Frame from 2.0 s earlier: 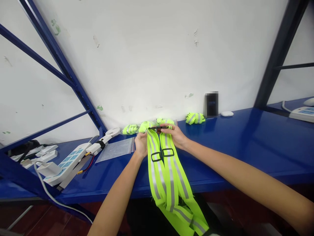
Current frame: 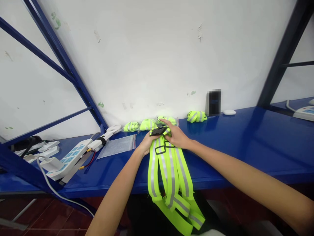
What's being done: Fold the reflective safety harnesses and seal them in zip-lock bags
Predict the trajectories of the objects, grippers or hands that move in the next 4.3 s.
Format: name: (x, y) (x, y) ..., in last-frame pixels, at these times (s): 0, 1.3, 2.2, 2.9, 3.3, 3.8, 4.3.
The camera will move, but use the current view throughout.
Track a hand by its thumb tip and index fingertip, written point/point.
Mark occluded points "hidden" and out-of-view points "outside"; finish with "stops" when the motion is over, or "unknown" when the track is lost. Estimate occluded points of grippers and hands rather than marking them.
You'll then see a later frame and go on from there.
left hand: (162, 137)/(161, 131) (158, 134)/(154, 127) (159, 131)/(155, 127) (155, 128)/(155, 126) (158, 131)/(154, 124) (157, 130)/(150, 122) (156, 129)/(150, 123)
right hand: (167, 136)/(160, 119) (162, 135)/(160, 121) (164, 128)/(163, 126) (163, 130)/(164, 122) (163, 128)/(165, 124) (165, 126)/(165, 128) (165, 124)/(161, 123)

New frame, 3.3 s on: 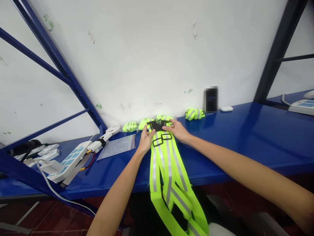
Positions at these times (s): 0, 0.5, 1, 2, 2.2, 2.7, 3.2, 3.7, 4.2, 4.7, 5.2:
neon yellow reflective harness: (168, 170) (167, 171) (164, 171) (166, 170) (167, 168) (165, 168) (162, 167) (159, 165) (166, 160) (167, 149) (162, 145)
left hand: (156, 130)/(152, 123) (155, 129)/(148, 122) (154, 129)/(148, 122) (156, 132)/(150, 122) (157, 132)/(154, 125) (157, 133)/(154, 125) (156, 132)/(152, 125) (155, 133)/(150, 127) (150, 130)/(154, 126) (159, 134)/(155, 127) (156, 134)/(151, 125)
right hand: (162, 127)/(163, 122) (163, 125)/(163, 127) (163, 123)/(159, 122) (163, 133)/(160, 122) (162, 132)/(163, 118) (162, 135)/(162, 124) (160, 135)/(164, 116) (160, 133)/(156, 125) (164, 133)/(160, 128) (166, 133)/(164, 119) (164, 130)/(161, 123)

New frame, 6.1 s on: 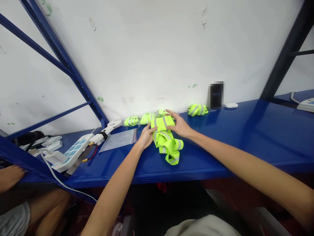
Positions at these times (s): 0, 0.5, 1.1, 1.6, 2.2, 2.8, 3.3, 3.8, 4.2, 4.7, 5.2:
neon yellow reflective harness: (165, 134) (168, 133) (166, 131) (162, 126) (158, 124) (163, 126) (164, 127) (163, 127) (161, 126) (161, 126) (164, 126)
left hand: (158, 126)/(158, 119) (161, 129)/(158, 120) (154, 128)/(153, 127) (159, 127)/(154, 117) (155, 123)/(151, 117) (160, 126)/(154, 116) (165, 135)/(155, 115) (163, 128)/(156, 120) (161, 127)/(155, 123) (160, 126)/(155, 123) (138, 126)/(135, 126)
right hand: (167, 127)/(165, 110) (167, 122)/(164, 114) (166, 126)/(164, 118) (163, 129)/(164, 115) (165, 132)/(164, 111) (164, 126)/(165, 113) (166, 120)/(165, 118) (165, 120)/(167, 114) (161, 128)/(161, 115) (161, 126)/(159, 120) (167, 120)/(164, 118)

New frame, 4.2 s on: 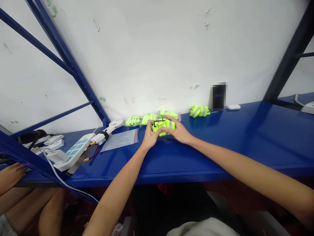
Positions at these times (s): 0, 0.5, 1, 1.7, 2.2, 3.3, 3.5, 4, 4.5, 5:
neon yellow reflective harness: (163, 127) (163, 127) (166, 127) (166, 129) (166, 125) (169, 125) (170, 126) (168, 129) stops
clear zip-lock bag: (121, 140) (121, 140) (121, 140) (117, 141) (147, 136) (143, 130) (142, 129) (141, 134) stops
left hand: (163, 128)/(157, 123) (162, 126)/(157, 124) (139, 126)/(137, 126) (133, 132)/(134, 136) (164, 133)/(163, 137) (167, 130)/(166, 128) (169, 135)/(168, 123) (172, 138)/(165, 120) stops
right hand: (163, 129)/(163, 115) (163, 126)/(161, 121) (169, 121)/(166, 119) (169, 122)/(167, 120) (171, 118)/(169, 118) (172, 119)/(170, 119) (172, 119)/(170, 120) (169, 122)/(166, 124) (168, 124)/(165, 124) (170, 124)/(167, 116)

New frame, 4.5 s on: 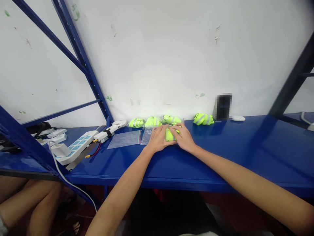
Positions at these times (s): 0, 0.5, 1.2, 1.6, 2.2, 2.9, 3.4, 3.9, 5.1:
neon yellow reflective harness: (170, 134) (171, 133) (170, 133) (172, 132) (156, 134) (165, 164) (163, 160) (164, 156) (164, 156)
clear zip-lock bag: (149, 136) (150, 135) (151, 135) (153, 134) (155, 135) (163, 167) (163, 161) (165, 157) (163, 158)
left hand: (175, 140)/(171, 126) (175, 142)/(171, 125) (175, 142)/(171, 126) (174, 140)/(173, 125) (176, 138)/(177, 122) (166, 129)/(163, 134) (166, 141)/(164, 142) (168, 135)/(165, 139) (170, 138)/(168, 139)
right hand: (172, 129)/(169, 128) (174, 129)/(171, 121) (170, 133)/(172, 130) (169, 133)/(171, 130) (171, 133)/(171, 136) (166, 134)/(167, 142) (170, 146)/(168, 144) (172, 139)/(171, 143) (168, 138)/(169, 141)

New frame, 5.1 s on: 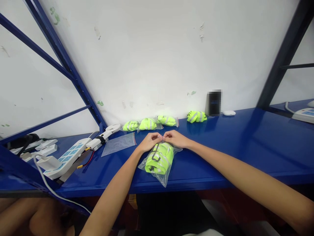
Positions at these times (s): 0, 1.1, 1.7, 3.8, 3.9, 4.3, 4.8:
neon yellow reflective harness: (159, 158) (158, 157) (157, 156) (138, 121) stops
clear zip-lock bag: (158, 161) (157, 160) (157, 159) (139, 119) stops
neon yellow reflective harness: (197, 117) (197, 117) (197, 117) (197, 117) (197, 117) (191, 122) (180, 141)
left hand: (164, 139)/(163, 141) (162, 139)/(161, 140) (161, 139)/(161, 139) (159, 132)/(161, 134) (159, 132)/(161, 134) (160, 132)/(161, 135) (163, 137)/(164, 137)
right hand: (163, 139)/(164, 142) (162, 140)/(164, 143) (162, 140)/(165, 143) (192, 98)/(189, 98) (192, 98)/(189, 98) (195, 123)/(189, 116) (185, 142)/(177, 134)

